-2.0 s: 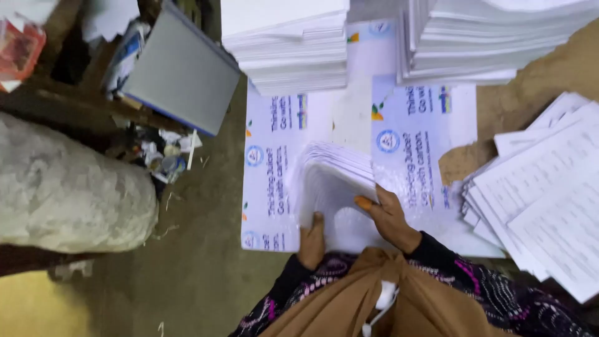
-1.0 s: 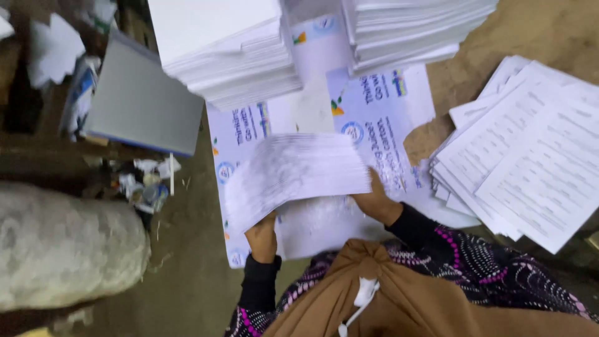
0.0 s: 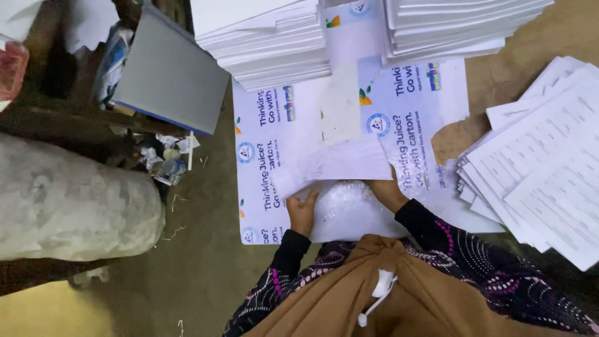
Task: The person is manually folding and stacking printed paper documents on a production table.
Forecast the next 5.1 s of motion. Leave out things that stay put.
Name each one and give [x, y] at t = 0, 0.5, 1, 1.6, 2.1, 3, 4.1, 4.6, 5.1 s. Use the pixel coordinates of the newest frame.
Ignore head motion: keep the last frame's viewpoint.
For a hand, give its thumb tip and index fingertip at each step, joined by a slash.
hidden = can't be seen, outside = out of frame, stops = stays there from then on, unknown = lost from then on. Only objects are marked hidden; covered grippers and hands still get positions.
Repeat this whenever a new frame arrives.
squared stack of printed sheets: [332, 164] [341, 159] [334, 157] [315, 156] [317, 154] [329, 152] [332, 147] stops
left hand: [316, 198]/[311, 191] [335, 189]/[318, 141] [305, 161]/[310, 151] [281, 167]/[270, 166] [288, 172]/[266, 166] [306, 160]/[286, 163] [303, 132]/[278, 113] [335, 170]/[321, 142] [324, 156]/[298, 131]
right hand: [347, 174]/[347, 159] [348, 177]/[349, 161] [360, 189]/[361, 159] [346, 153]/[352, 137] [346, 151]/[352, 137] [350, 141]/[368, 110] [349, 134]/[358, 111] stops

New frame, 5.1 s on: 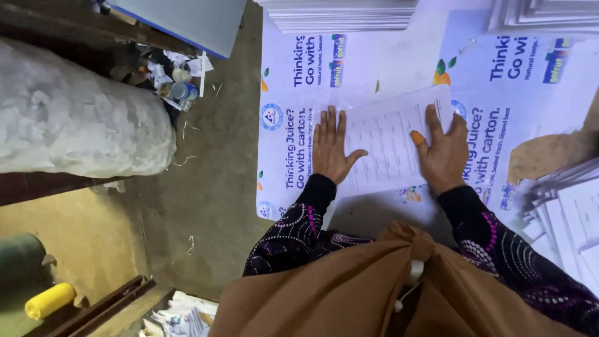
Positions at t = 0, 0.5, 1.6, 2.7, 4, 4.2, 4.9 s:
squared stack of printed sheets: [388, 142] [383, 140] [373, 145] [381, 136] [548, 245] [565, 265] [565, 277]
left hand: [369, 151]/[342, 112] [347, 117]/[328, 87] [323, 150]/[304, 133] [327, 160]/[317, 137] [461, 254]/[427, 222] [478, 261]/[430, 219] [485, 276]/[449, 235]
right hand: [412, 135]/[433, 105] [415, 131]/[433, 102] [419, 162]/[425, 156] [429, 145]/[433, 129] outside outside outside

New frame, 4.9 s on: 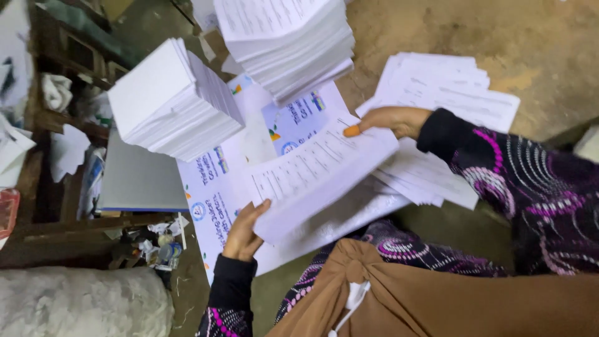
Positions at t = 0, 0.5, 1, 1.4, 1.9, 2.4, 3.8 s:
squared stack of printed sheets: [318, 178] [313, 137] [274, 142] [250, 143] [283, 19] outside outside
left hand: [271, 197]/[270, 196] [258, 161]/[256, 142] [236, 144]/[261, 112] [231, 118]/[247, 95] [172, 11]/outside [229, 50]/[235, 46] [235, 55]/[215, 52]
right hand: [343, 134]/[346, 139] [357, 127]/[351, 116] [309, 152]/[290, 110] [291, 155]/[282, 145] [297, 58]/[299, 37] [262, 3]/[276, 0] [275, 25]/[287, 26]

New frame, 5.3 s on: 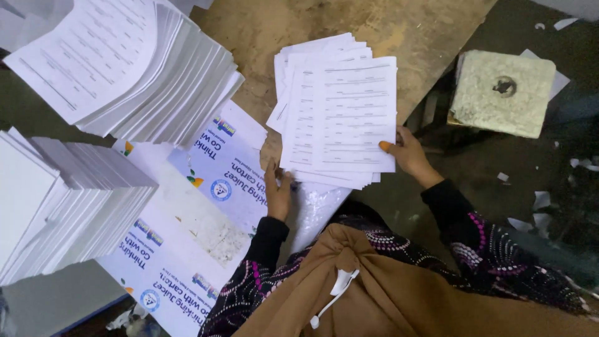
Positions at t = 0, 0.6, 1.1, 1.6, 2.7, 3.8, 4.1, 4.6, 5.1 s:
loose bundle of printed sheets: [339, 117] [332, 125] [329, 134] [316, 157] [230, 259] [203, 270] [206, 265] [147, 265] [164, 271]
left hand: [288, 172]/[271, 160] [301, 176]/[285, 159] [296, 183]/[310, 191] [291, 179]/[297, 183] [220, 303]/[203, 302] [187, 293]/[192, 295] [212, 291]/[194, 294] [179, 317]/[180, 311] [181, 294]/[164, 293]
right hand: [379, 144]/[389, 129] [356, 152]/[372, 136] [346, 159]/[352, 151] [319, 186]/[328, 181] [297, 208]/[287, 207] [242, 230]/[259, 203] [254, 232]/[252, 208] [201, 233]/[195, 220] [204, 236]/[207, 215]

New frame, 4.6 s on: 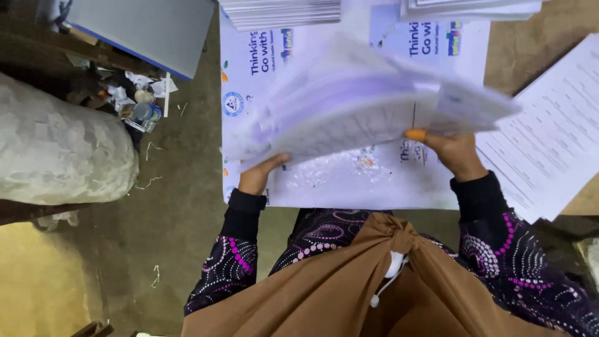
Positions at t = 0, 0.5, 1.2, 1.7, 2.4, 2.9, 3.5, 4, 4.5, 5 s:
loose bundle of printed sheets: [360, 108] [339, 120] [348, 135] [354, 109] [352, 138] [344, 161] [343, 159] [338, 168] [340, 162] [330, 164]
single printed sheet: hidden [339, 56] [381, 113] [391, 58] [388, 65] [359, 100] [371, 69] [378, 132] [342, 162] hidden
left hand: [286, 161]/[276, 153] [291, 142]/[270, 125] [302, 178]/[279, 148] [302, 142]/[286, 127] [307, 146]/[290, 132] [304, 165]/[284, 151] [299, 162]/[287, 150] [280, 168]/[283, 170] [305, 187]/[276, 175] [301, 188]/[276, 176]
right hand: [401, 127]/[411, 111] [375, 126]/[391, 111] [387, 156]/[399, 119] [378, 119]/[396, 108] [387, 111]/[411, 95] [408, 100]/[409, 114] [435, 48]/[435, 47] [438, 124]/[443, 122] [374, 132]/[392, 113] [315, 115]/[312, 113]

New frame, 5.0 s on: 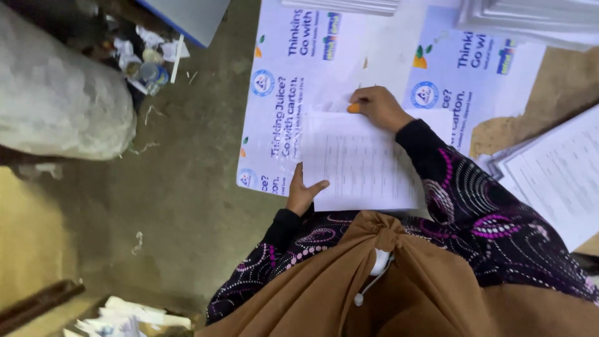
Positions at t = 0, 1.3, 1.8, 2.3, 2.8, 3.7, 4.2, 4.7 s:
loose bundle of printed sheets: [360, 161] [373, 162] [374, 155] [377, 156] [390, 128] [377, 114] [388, 97] [376, 121]
left hand: [329, 181]/[300, 164] [333, 176]/[307, 159] [318, 170]/[307, 163] [336, 159]/[313, 146] [336, 151]/[327, 130] [335, 131]/[310, 112] [333, 136]/[311, 114] [329, 143]/[311, 124]
right hand: [353, 108]/[350, 105] [350, 120]/[350, 104] [491, 188]/[441, 199] [419, 157]/[424, 147] [429, 149]/[435, 132] [422, 115]/[455, 74] [427, 130]/[444, 110] [413, 127]/[427, 106]

